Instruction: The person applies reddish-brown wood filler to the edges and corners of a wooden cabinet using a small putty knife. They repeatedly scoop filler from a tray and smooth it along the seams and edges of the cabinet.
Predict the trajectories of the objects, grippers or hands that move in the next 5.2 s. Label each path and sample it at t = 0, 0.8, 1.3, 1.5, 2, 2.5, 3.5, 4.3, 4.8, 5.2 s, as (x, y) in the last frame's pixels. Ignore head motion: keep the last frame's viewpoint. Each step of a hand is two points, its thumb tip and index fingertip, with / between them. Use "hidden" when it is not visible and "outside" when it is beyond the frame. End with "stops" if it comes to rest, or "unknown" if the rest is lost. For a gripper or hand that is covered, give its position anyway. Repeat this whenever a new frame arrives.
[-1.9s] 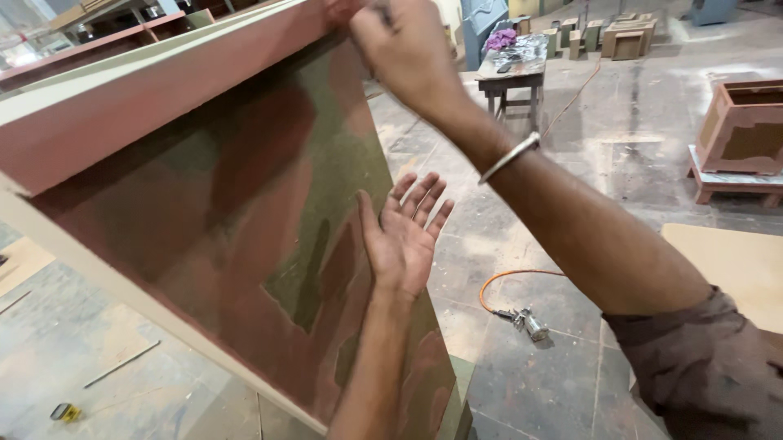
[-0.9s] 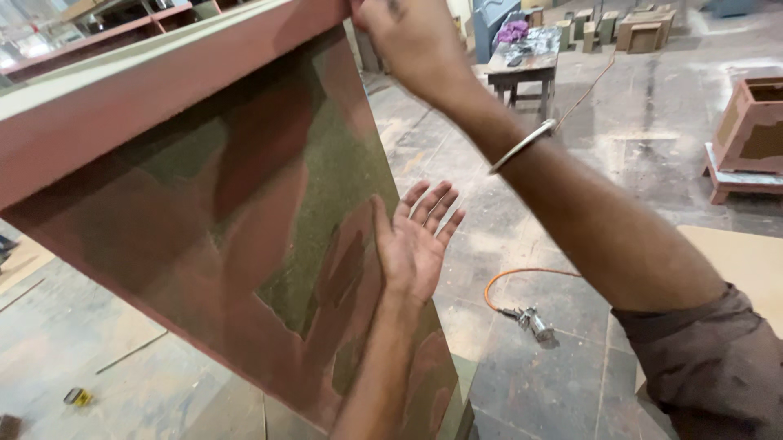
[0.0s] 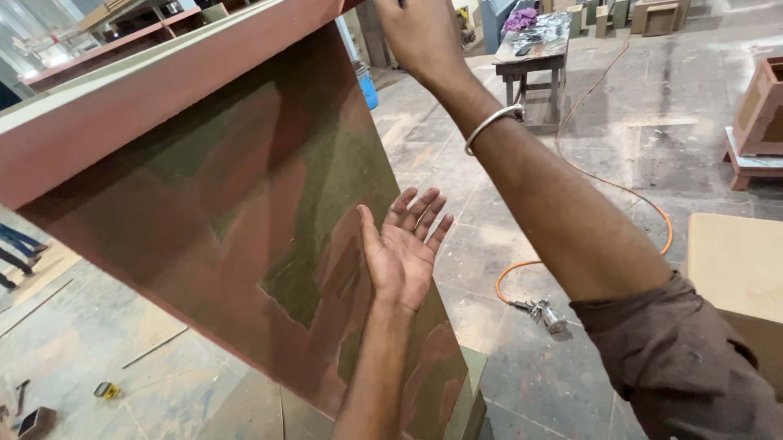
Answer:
flat metal putty knife: (351, 5) (324, 34) (314, 26) (309, 22) (376, 196) (376, 278) (400, 337) (365, 332) (349, 339) (342, 361)
left hand: (359, 206)/(413, 193) (353, 217)/(406, 204) (341, 224)/(394, 208) (353, 222)/(406, 205) (394, 234)/(389, 223) (356, 311)/(358, 274) (365, 344)/(380, 312) (327, 349)/(347, 303) (316, 355)/(333, 311) (308, 378)/(323, 333)
right hand: outside (341, 65)/(336, 12) outside/(370, 2) (316, 42)/(301, 61) (410, 178)/(388, 192) (381, 51)/(387, 52) (470, 333)/(436, 324) (322, 76)/(323, 90) (313, 85)/(312, 80) (320, 53)/(324, 62)

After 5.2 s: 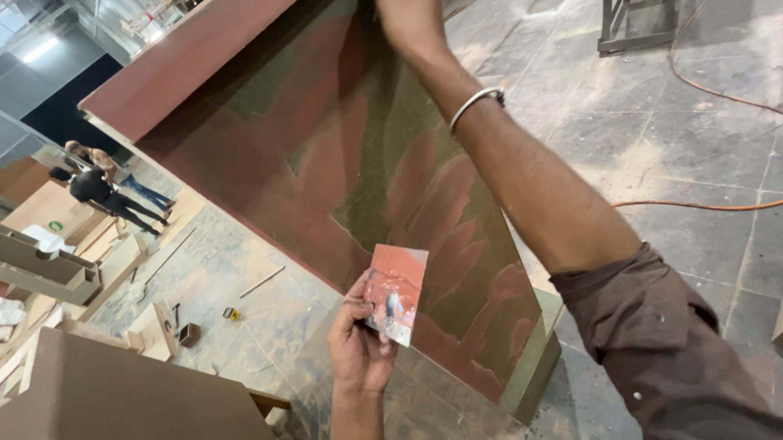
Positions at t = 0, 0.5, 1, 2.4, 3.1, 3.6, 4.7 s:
flat metal putty knife: (395, 293) (422, 323) (430, 321) (339, 312) (373, 336) (327, 286) (268, 304)
left hand: (364, 305)/(379, 267) (383, 323)/(400, 285) (390, 320)/(418, 289) (301, 322)/(321, 288) (335, 328)/(369, 297) (291, 296)/(316, 264) (237, 316)/(264, 275)
right hand: outside (445, 256)/(379, 256) (479, 289)/(430, 288) unknown

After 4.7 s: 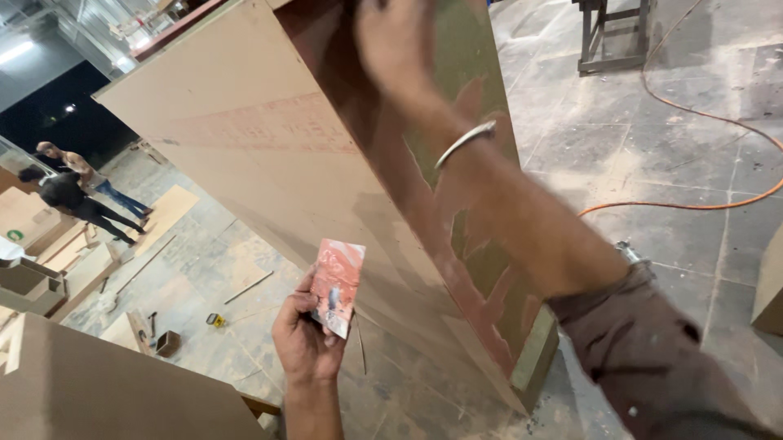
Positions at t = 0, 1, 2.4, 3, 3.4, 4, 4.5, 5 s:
flat metal putty knife: (336, 286) (376, 298) (329, 364) (346, 322) (314, 321) (278, 345) (268, 364) (271, 374)
left hand: (309, 298)/(328, 260) (340, 302)/(358, 269) (296, 364)/(311, 318) (310, 337)/(328, 301) (286, 341)/(299, 305) (258, 368)/(266, 331) (249, 379)/(260, 333) (253, 376)/(267, 326)

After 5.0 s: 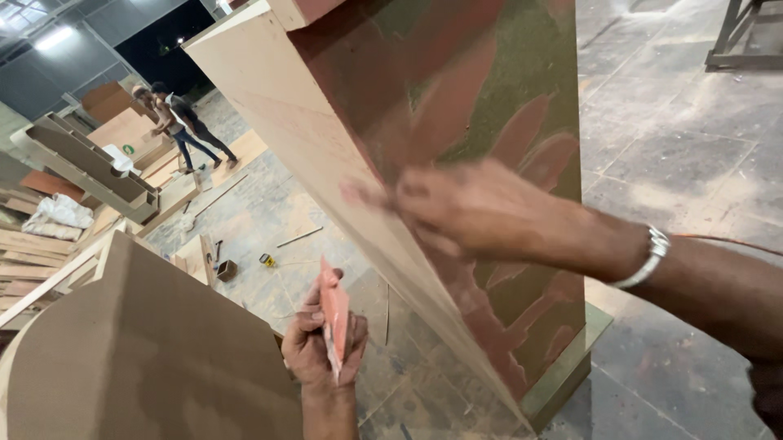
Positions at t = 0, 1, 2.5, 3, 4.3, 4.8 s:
flat metal putty knife: (333, 318) (454, 309) (473, 355) (539, 412) outside outside
left hand: (318, 315)/(337, 274) (423, 312)/(429, 279) (452, 354)/(473, 321) (505, 384)/(534, 371) outside outside

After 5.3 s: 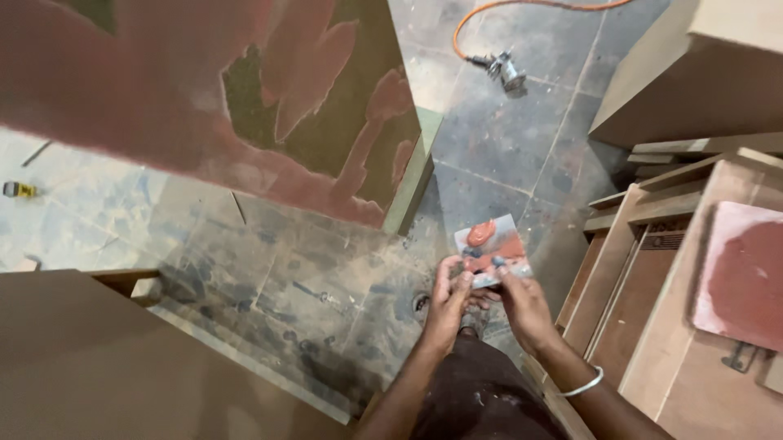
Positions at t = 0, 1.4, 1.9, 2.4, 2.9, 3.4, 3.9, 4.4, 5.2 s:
flat metal putty knife: (492, 251) (423, 109) (428, 104) (424, 115) (425, 122) (423, 126) (427, 161) (411, 146) (376, 236)
left hand: (464, 279)/(462, 261) (440, 217)/(444, 206) (421, 192)/(419, 180) (421, 196)/(420, 185) (423, 198)/(421, 186) (425, 198)/(423, 188) (430, 199)/(425, 198) (432, 203)/(421, 203) (422, 237)/(420, 235)
right hand: (502, 274)/(484, 277) (434, 115)/(420, 109) (436, 103)/(428, 102) (437, 108)/(420, 112) (442, 113)/(427, 118) (440, 117)/(425, 124) (442, 154)/(419, 155) (419, 141)/(416, 144) (390, 227)/(368, 226)

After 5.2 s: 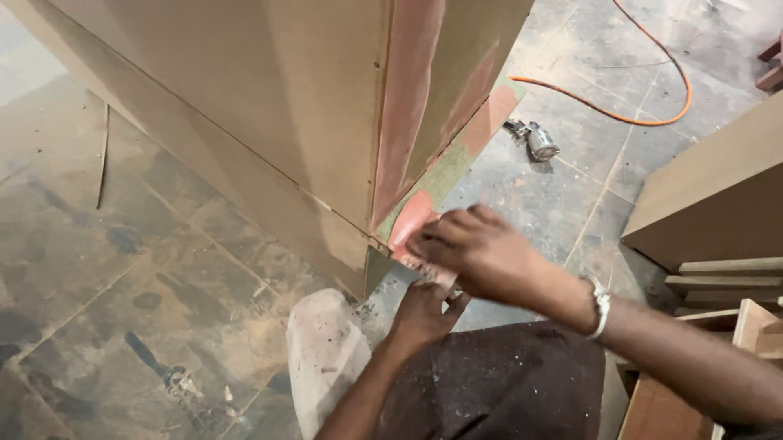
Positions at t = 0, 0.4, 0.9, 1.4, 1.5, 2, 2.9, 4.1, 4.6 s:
flat metal putty knife: (422, 260) (399, 236) (402, 239) (445, 187) (444, 239) (442, 203) hidden outside outside
left hand: (469, 298)/(461, 294) (470, 295)/(463, 293) (472, 294)/(470, 288) (469, 297)/(468, 290) (468, 299)/(466, 292) (488, 304)/(485, 296) (738, 318)/(749, 319) outside outside
right hand: (458, 250)/(414, 237) (419, 231)/(398, 227) (415, 244)/(386, 230) (486, 200)/(444, 186) (485, 233)/(432, 225) (451, 207)/(441, 205) unknown

